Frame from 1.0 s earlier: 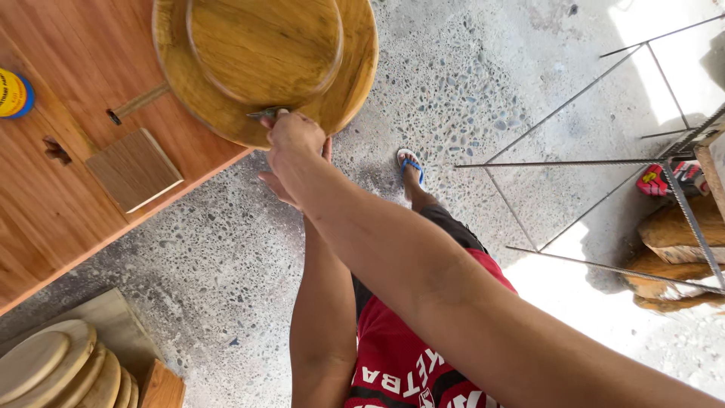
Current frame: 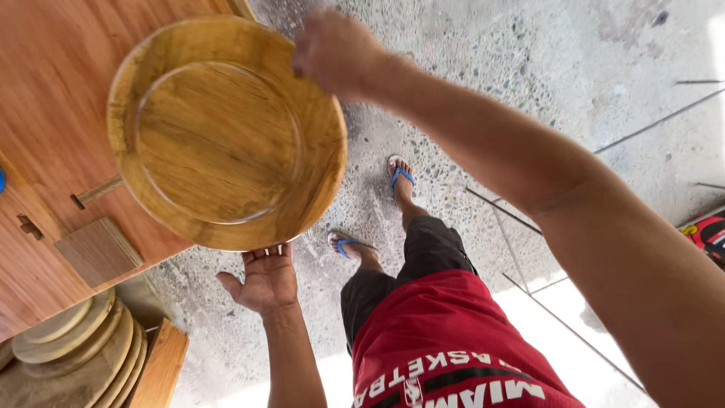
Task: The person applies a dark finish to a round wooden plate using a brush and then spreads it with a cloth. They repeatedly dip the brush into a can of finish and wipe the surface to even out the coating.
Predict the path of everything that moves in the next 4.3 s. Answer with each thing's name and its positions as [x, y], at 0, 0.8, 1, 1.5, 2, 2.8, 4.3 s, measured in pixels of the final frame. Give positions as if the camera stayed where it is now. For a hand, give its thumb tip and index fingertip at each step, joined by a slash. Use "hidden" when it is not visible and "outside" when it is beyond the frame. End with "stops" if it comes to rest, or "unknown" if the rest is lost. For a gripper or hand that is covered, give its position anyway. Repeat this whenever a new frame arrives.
small dark-stained cloth: [299, 68] [343, 158] [328, 115] [277, 74] [325, 121] [240, 60] hidden
left hand: [214, 276]/[243, 232] [207, 276]/[239, 237] [203, 279]/[237, 238] [196, 298]/[232, 261] [206, 311]/[240, 271] [242, 293]/[264, 250] [304, 318]/[315, 293]
right hand: [313, 76]/[305, 72] [348, 155]/[344, 144] [332, 136]/[328, 129] [288, 82]/[276, 81] [322, 121]/[314, 108] [252, 64]/[243, 66] [276, 236]/[269, 224]

